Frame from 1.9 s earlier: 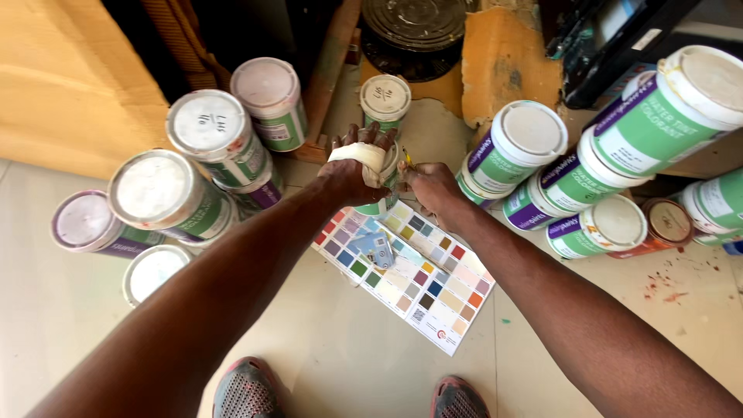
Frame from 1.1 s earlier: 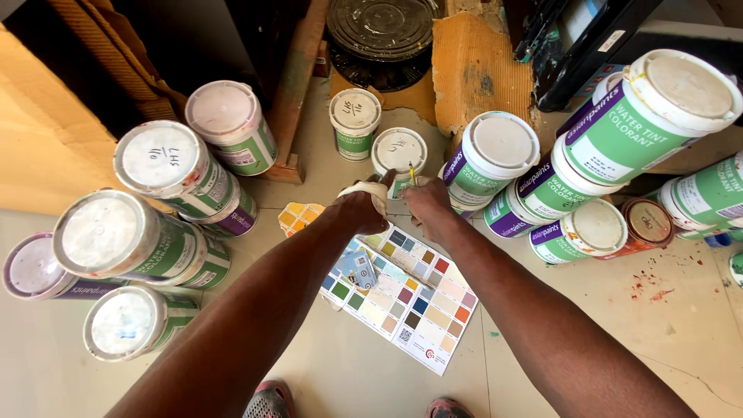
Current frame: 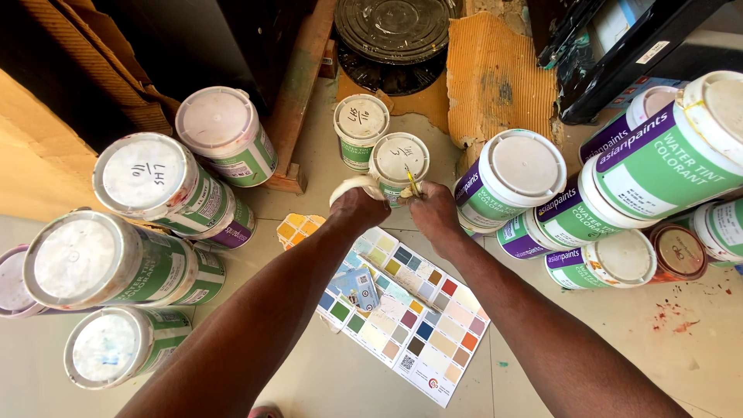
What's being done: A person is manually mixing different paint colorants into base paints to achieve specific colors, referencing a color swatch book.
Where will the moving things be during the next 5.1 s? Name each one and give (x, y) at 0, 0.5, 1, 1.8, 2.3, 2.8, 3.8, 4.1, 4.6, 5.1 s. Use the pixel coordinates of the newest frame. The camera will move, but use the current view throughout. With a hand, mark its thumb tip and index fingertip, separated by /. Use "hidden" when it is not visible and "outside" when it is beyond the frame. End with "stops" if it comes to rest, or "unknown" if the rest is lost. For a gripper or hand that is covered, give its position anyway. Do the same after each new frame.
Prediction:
small green and white tub with handwritten lid: (398, 166) (413, 143) (417, 126) stops
green and purple tub of ochre colorant: (511, 180) (511, 180) (511, 180) (511, 180) (507, 189) (444, 174) (388, 203) (334, 231) (315, 242) (302, 238)
white lid with ochre-coated underside: (525, 165) (525, 165) (525, 165) (525, 165) (523, 173) (451, 151) (389, 188) (331, 217) (312, 234) (301, 235)
thin yellow-tipped metal tool: (412, 185) (412, 179) (416, 177) (523, 125) (556, 143) (506, 125) (432, 173) (367, 207) (346, 223) (444, 195)
left hand: (389, 203)/(377, 200) (387, 191)/(389, 202) (400, 201)/(405, 196) (466, 166)/(455, 166) (468, 178)/(464, 177) (414, 139)/(401, 152) (359, 180)/(360, 186) (322, 212)/(321, 218) (308, 226)/(305, 224) (407, 225)/(408, 216)
right hand: (406, 200)/(401, 197) (413, 196)/(401, 192) (417, 194)/(407, 193) (520, 154)/(513, 136) (546, 169)/(562, 162) (491, 150)/(499, 145) (422, 190)/(431, 186) (366, 225)/(370, 222) (352, 237)/(356, 241) (435, 215)/(443, 210)

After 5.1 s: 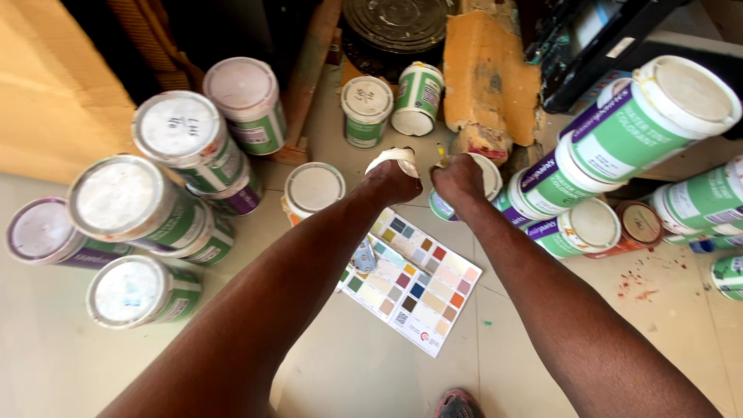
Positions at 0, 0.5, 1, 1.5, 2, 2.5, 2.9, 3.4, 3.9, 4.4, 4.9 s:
green and purple tub of ochre colorant: (313, 194) (313, 194) (313, 194) (313, 194) (313, 194) (324, 202) (326, 203) (322, 202) (322, 197) stops
green and purple tub with yellow-stained lid: (467, 187) (472, 175) (454, 174) (431, 175) (438, 168) (431, 170) stops
thin yellow-tipped metal tool: (441, 156) (496, 165) (492, 156) (469, 156) (460, 146) (352, 184) (350, 190) (353, 182) (356, 213) (352, 205) (346, 206)
left hand: (410, 179)/(410, 174) (450, 173)/(445, 172) (435, 160)/(425, 169) (418, 167)/(409, 172) (416, 169)/(411, 166) (335, 228)/(319, 186) (331, 230)/(322, 178) (338, 220)/(319, 181) (332, 210)/(316, 165) (332, 213)/(317, 195) (327, 214)/(314, 191)
right hand: (434, 171)/(440, 170) (491, 177)/(499, 177) (484, 169)/(491, 172) (468, 171)/(470, 174) (450, 163)/(460, 159) (341, 193)/(355, 194) (340, 202)/(348, 210) (349, 187)/(351, 198) (356, 212)/(352, 217) (357, 208)/(353, 217) (352, 205)/(345, 209)

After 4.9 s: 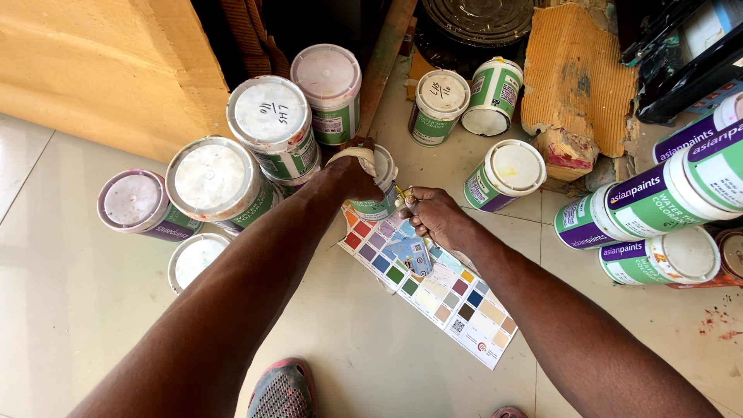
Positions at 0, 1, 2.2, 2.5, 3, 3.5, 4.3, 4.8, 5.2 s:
thin yellow-tipped metal tool: (404, 201) (394, 193) (402, 206) (402, 210) (392, 214) (391, 210) stops
left hand: (383, 206)/(370, 181) (382, 207)/(371, 182) (381, 214)/(363, 178) (379, 217)/(367, 183) (383, 211)/(367, 187) (365, 221)/(357, 194) stops
right hand: (409, 201)/(403, 204) (402, 213)/(397, 201) (402, 201)/(395, 199) (403, 207)/(396, 207) (397, 222)/(395, 216) (394, 226)/(399, 213) (388, 231)/(392, 219) stops

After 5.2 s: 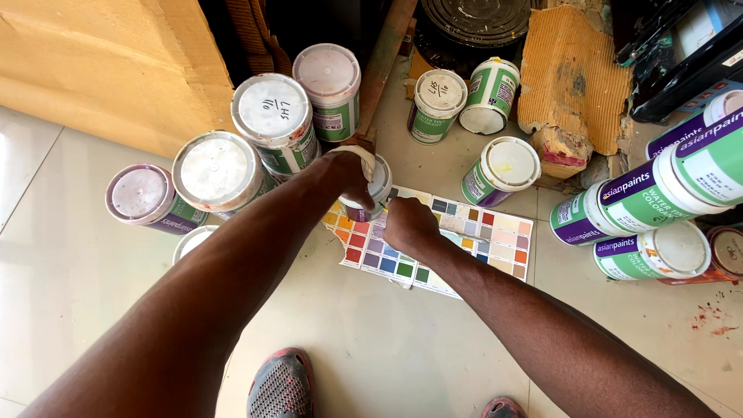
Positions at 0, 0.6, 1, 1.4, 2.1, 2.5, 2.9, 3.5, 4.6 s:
white lid with ochre-coated underside: (368, 175) (366, 177) (366, 172) (365, 170) (365, 166) (364, 166) (366, 172) (369, 177) (351, 182)
thin yellow-tipped metal tool: (384, 206) (378, 209) (380, 208) (381, 207) (381, 206) (380, 207) (382, 208) (419, 196) (401, 184)
left hand: (367, 213)/(352, 192) (348, 215)/(348, 188) (358, 208)/(349, 183) (347, 201)/(348, 179) (346, 205)/(348, 172) (349, 204)/(346, 173) (358, 211)/(348, 179) (366, 215)/(355, 184) (341, 212)/(339, 190)
right hand: (387, 228)/(392, 218) (383, 231)/(388, 221) (387, 229)/(392, 226) (388, 224)/(392, 226) (390, 223)/(392, 228) (390, 223)/(391, 228) (394, 223)/(392, 222) (420, 191)/(419, 191) (398, 186)/(389, 191)

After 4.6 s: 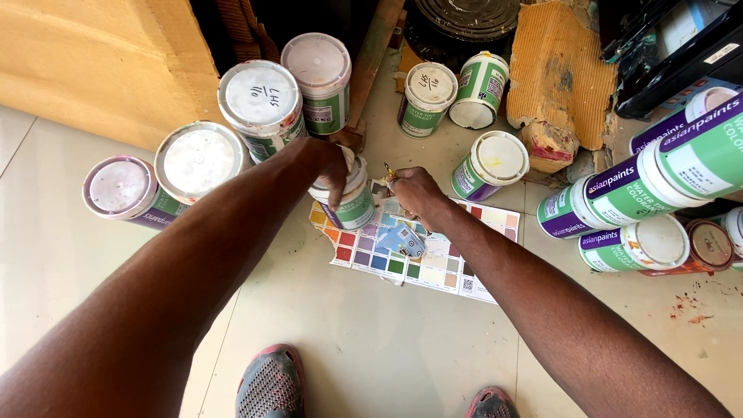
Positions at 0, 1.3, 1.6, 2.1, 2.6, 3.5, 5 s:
white lid with ochre-coated underside: (341, 176) (347, 175) (356, 177) (351, 184) (355, 181) (349, 188) (353, 181)
thin yellow-tipped metal tool: (391, 179) (385, 188) (389, 187) (385, 190) (396, 193) (391, 206) (386, 197)
left hand: (331, 207)/(329, 185) (349, 213)/(340, 184) (368, 215)/(356, 188) (375, 213)/(357, 184) (393, 194)/(364, 166) (378, 211)/(356, 183) (358, 222)/(350, 193)
right hand: (389, 181)/(380, 185) (385, 189)/(379, 193) (387, 195)/(380, 200) (386, 202)/(382, 201) (395, 200)/(389, 195) (388, 212)/(385, 200) (361, 209)/(372, 206)

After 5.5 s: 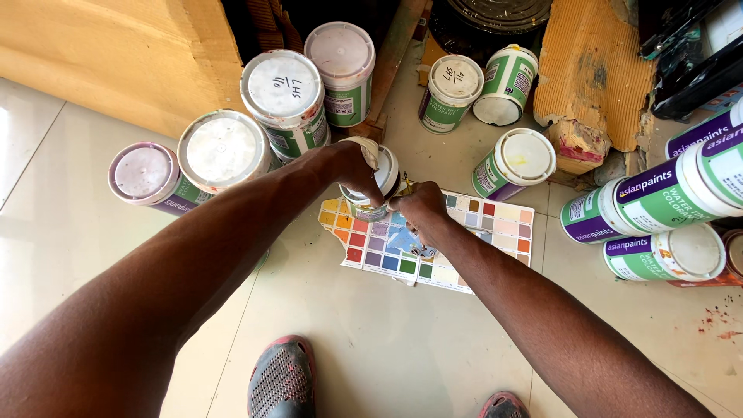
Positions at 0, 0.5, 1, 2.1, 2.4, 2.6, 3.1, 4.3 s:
green and purple tub of ochre colorant: (369, 193) (371, 191) (370, 186) (366, 178) stops
white lid with ochre-coated underside: (371, 172) (365, 167) (357, 156) (402, 116) (399, 95) (389, 86) (344, 41) (344, 41)
thin yellow-tipped metal tool: (405, 189) (407, 191) (407, 191) (445, 147) (443, 134) (442, 118) (409, 80) (552, 157)
left hand: (374, 211)/(362, 185) (367, 203)/(362, 175) (384, 177)/(369, 163) (400, 71)/(407, 107) (389, 54)/(396, 90) (375, 49)/(385, 84) (376, 82)/(384, 101) (487, 162)/(481, 156)
right hand: (388, 202)/(397, 201) (388, 204)/(399, 202) (390, 204)/(397, 200) (437, 144)/(433, 138) (432, 125)/(431, 118) (429, 109)/(430, 104) (386, 76)/(393, 79) (531, 167)/(542, 169)

